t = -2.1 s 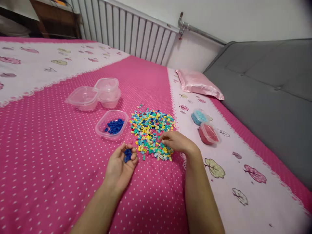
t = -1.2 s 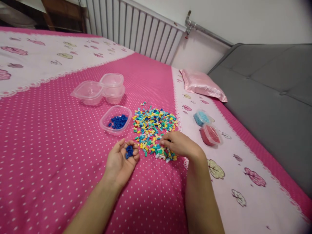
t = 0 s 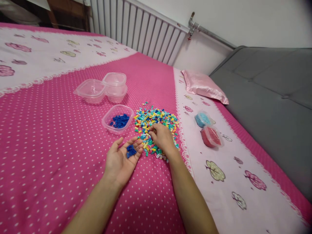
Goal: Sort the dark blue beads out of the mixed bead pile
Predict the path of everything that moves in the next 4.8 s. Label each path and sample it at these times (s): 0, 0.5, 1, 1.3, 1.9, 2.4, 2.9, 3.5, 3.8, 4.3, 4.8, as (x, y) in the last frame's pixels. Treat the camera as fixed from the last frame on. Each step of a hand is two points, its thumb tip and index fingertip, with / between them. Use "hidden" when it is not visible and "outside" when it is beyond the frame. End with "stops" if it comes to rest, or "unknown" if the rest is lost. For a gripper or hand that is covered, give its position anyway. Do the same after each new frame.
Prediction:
right hand: (151, 132)/(149, 131) (150, 130)/(148, 130) (150, 130)/(144, 129) (146, 132)/(145, 124) (151, 139)/(148, 140) (151, 130)/(149, 124) (153, 130)/(149, 130) (152, 131)/(150, 131) (153, 129)/(151, 130) (152, 128)/(150, 129) (141, 137)/(139, 139)

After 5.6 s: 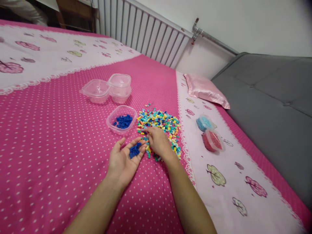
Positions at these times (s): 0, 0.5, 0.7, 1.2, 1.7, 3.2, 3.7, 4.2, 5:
clear plastic tub of dark blue beads: (122, 120) (122, 120) (122, 120) (122, 120) (122, 120) (122, 120) (123, 133) (122, 143) (120, 138)
handful of dark blue beads: (135, 150) (135, 150) (135, 150) (135, 150) (135, 150) (102, 143) (97, 137) hidden hidden
left hand: (128, 140)/(138, 139) (128, 141)/(138, 138) (128, 140)/(138, 138) (128, 141)/(138, 138) (128, 140)/(138, 138) (90, 134)/(102, 130) (70, 125)/(96, 118) (97, 121)/(124, 116) (166, 165)/(169, 157)
right hand: (148, 134)/(143, 130) (149, 134)/(143, 132) (150, 134)/(145, 132) (150, 134)/(148, 133) (150, 132)/(148, 131) (127, 146)/(121, 127) (123, 151)/(120, 146) (119, 166)/(115, 161) (168, 126)/(170, 119)

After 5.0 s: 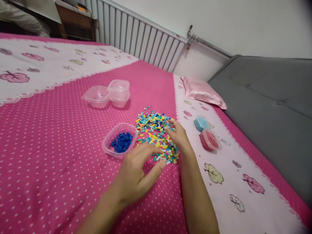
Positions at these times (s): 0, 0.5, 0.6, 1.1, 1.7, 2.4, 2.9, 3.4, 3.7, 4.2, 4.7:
left hand: (161, 162)/(165, 155) (157, 158)/(149, 141) (157, 156)/(149, 139) (161, 158)/(154, 140) (164, 169)/(161, 151) (161, 167)/(162, 160) (163, 172)/(161, 151) (163, 170)/(163, 158) (162, 168)/(162, 158) (162, 163)/(162, 158) (157, 153)/(164, 160)
right hand: (165, 128)/(167, 120) (168, 126)/(172, 120) (166, 127)/(170, 120) (159, 130)/(163, 120) (154, 137)/(149, 130) (168, 138)/(163, 139) (166, 138)/(164, 136) (163, 136)/(161, 135) (158, 141)/(158, 139) (160, 139)/(158, 136) (159, 137)/(156, 136)

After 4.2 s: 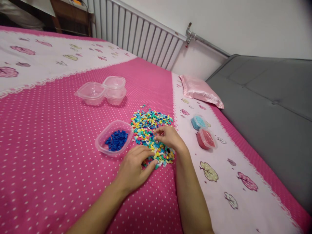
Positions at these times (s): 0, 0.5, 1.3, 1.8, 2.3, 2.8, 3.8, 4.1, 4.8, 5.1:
small bunch of dark blue beads: hidden hidden (140, 157) (138, 156) (139, 156) (138, 156) (140, 154) (141, 157) (140, 163) (140, 162)
left hand: (156, 161)/(157, 157) (152, 152)/(159, 159) (141, 147)/(152, 147) (139, 147)/(151, 147) (139, 147)/(151, 147) (139, 147)/(151, 147) (140, 147)/(151, 147) (144, 152)/(152, 152) (146, 159)/(147, 156) (145, 155)/(148, 156)
right hand: (155, 138)/(153, 135) (154, 136)/(151, 135) (154, 139)/(149, 134) (155, 133)/(153, 131) (155, 132)/(153, 132) (156, 131)/(154, 130) (150, 139)/(145, 137) (154, 135)/(149, 134) (149, 143)/(146, 142) (157, 139)/(155, 139)

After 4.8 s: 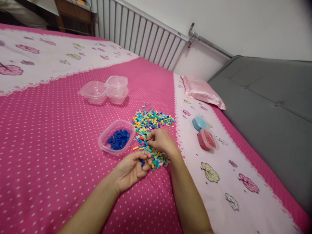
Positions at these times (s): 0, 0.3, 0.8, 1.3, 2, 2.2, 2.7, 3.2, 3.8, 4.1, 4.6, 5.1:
small bunch of dark blue beads: (142, 162) (142, 161) (142, 160) (142, 159) (141, 159) (141, 160) (141, 160) (141, 159) (141, 160) (142, 160) (145, 170) (144, 172)
left hand: (148, 158)/(149, 156) (146, 155)/(150, 155) (143, 149)/(152, 151) (141, 146)/(152, 148) (142, 147)/(151, 150) (142, 147)/(150, 150) (143, 147)/(151, 150) (142, 147)/(151, 150) (143, 147)/(152, 150) (143, 147)/(153, 149) (152, 159)/(155, 168) (153, 161)/(153, 172)
right hand: (150, 142)/(147, 141) (158, 139)/(157, 139) (158, 134)/(157, 133) (153, 146)/(151, 145) (155, 140)/(154, 139) (155, 141)/(154, 141) (162, 132)/(161, 133) (161, 130)/(160, 129) (155, 141)/(152, 140) (152, 148)/(150, 147) (147, 144)/(143, 144) (152, 147)/(146, 144)

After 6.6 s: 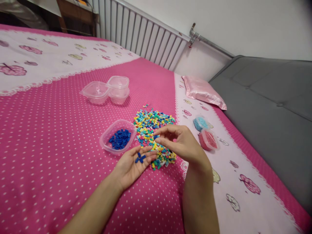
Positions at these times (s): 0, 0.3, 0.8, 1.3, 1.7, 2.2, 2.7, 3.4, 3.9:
right hand: (156, 139)/(153, 137) (156, 143)/(153, 139) (157, 140)/(153, 138) (156, 132)/(150, 130) (161, 137)/(154, 140) (154, 135)/(150, 130) (152, 135)/(149, 131) (160, 131)/(158, 129) (158, 133)/(155, 131)

